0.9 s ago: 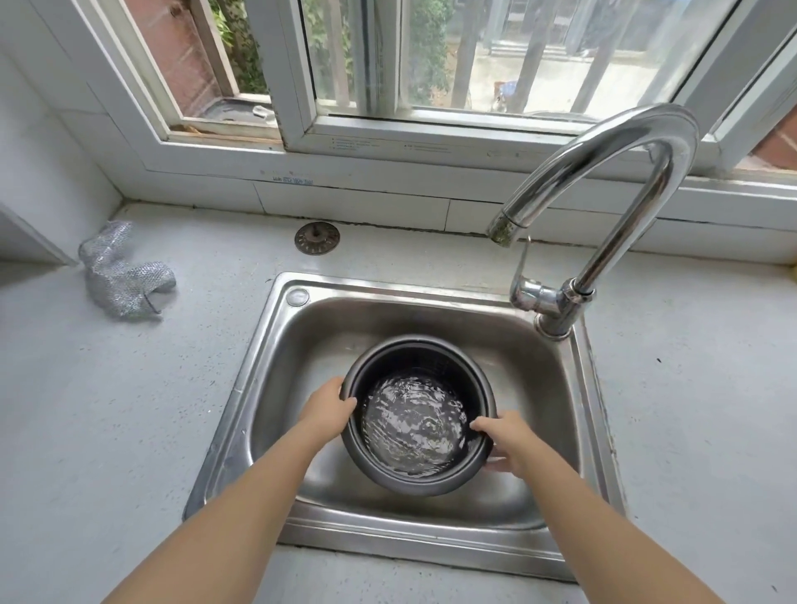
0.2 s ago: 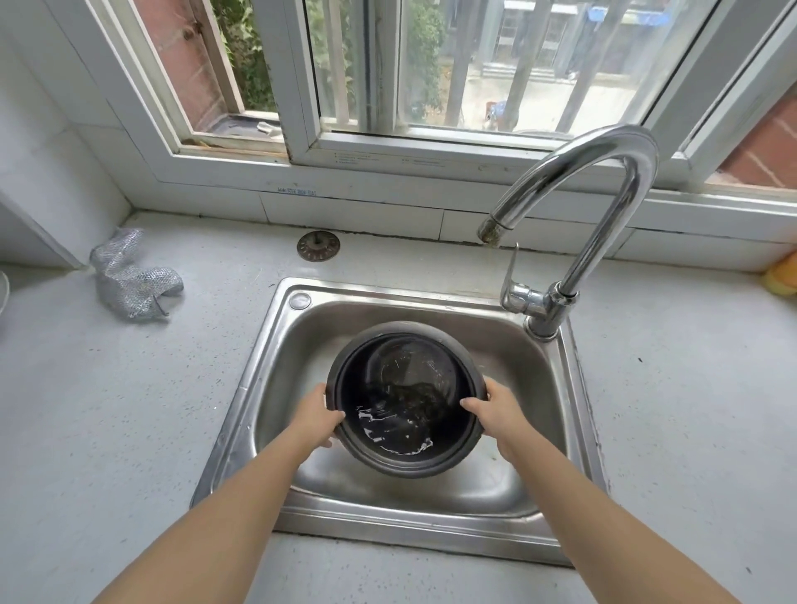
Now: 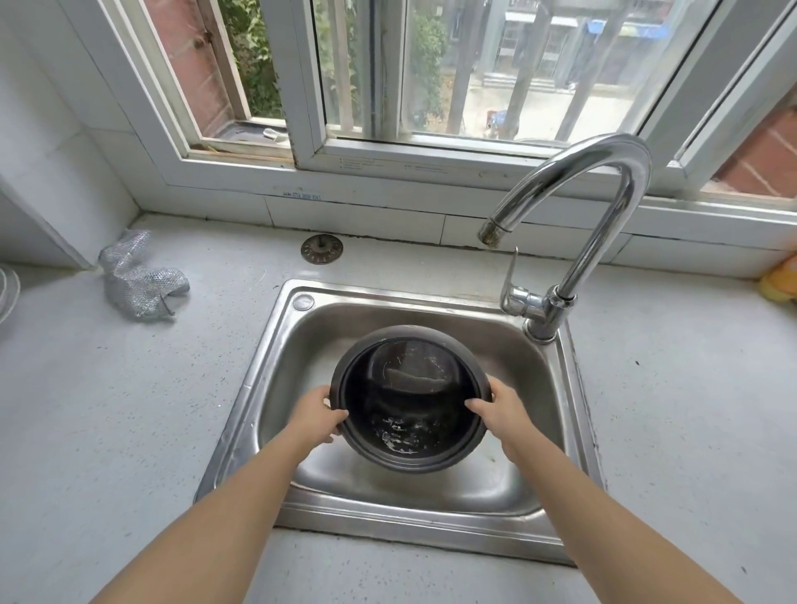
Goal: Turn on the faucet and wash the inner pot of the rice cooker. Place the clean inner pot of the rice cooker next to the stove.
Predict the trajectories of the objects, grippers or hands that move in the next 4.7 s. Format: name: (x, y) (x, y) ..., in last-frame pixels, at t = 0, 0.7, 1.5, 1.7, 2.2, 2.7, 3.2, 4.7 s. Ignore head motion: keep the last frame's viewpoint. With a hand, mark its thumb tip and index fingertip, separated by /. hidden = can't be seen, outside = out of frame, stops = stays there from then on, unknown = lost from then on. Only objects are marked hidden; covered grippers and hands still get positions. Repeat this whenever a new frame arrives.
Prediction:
black rice cooker inner pot: (411, 399) (413, 399) (422, 373) (424, 373) (422, 382) (431, 397) (448, 420) hidden
left hand: (342, 411)/(344, 401) (346, 412)/(349, 407) (347, 402)/(349, 401) (346, 403)/(347, 400) (340, 410)/(342, 420) (346, 387)/(337, 364) (359, 381)/(345, 365) unknown
right hand: (472, 405)/(460, 379) (482, 424)/(470, 389) (494, 406)/(496, 351) (499, 407)/(504, 350) (498, 415)/(496, 358) (511, 407)/(502, 370) (544, 419)/(538, 384) unknown

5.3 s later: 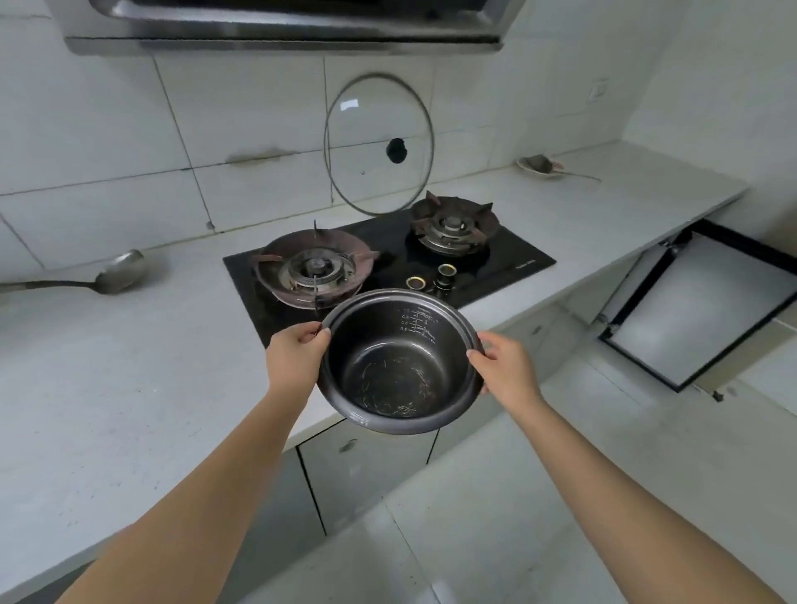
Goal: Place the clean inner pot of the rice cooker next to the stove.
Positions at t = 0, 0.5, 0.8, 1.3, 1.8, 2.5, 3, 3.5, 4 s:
black rice cooker inner pot: (400, 361) (518, 344) (572, 309) (604, 274) (595, 222) (554, 191) (536, 193) (526, 188) (522, 187)
left hand: (326, 333)/(336, 342) (458, 303)/(454, 298) (517, 276)/(505, 270) (554, 249)/(549, 247) (552, 203)/(546, 203) (525, 186)/(515, 185) (513, 195)/(502, 193) (505, 189)/(491, 187) (500, 186)/(485, 184)
right hand: (473, 351)/(462, 342) (590, 350)/(580, 341) (642, 312)/(631, 305) (661, 273)/(653, 263) (637, 219)/(631, 216) (579, 180)/(572, 179) (555, 178)/(545, 176) (544, 173)/(536, 171) (542, 174)/(535, 171)

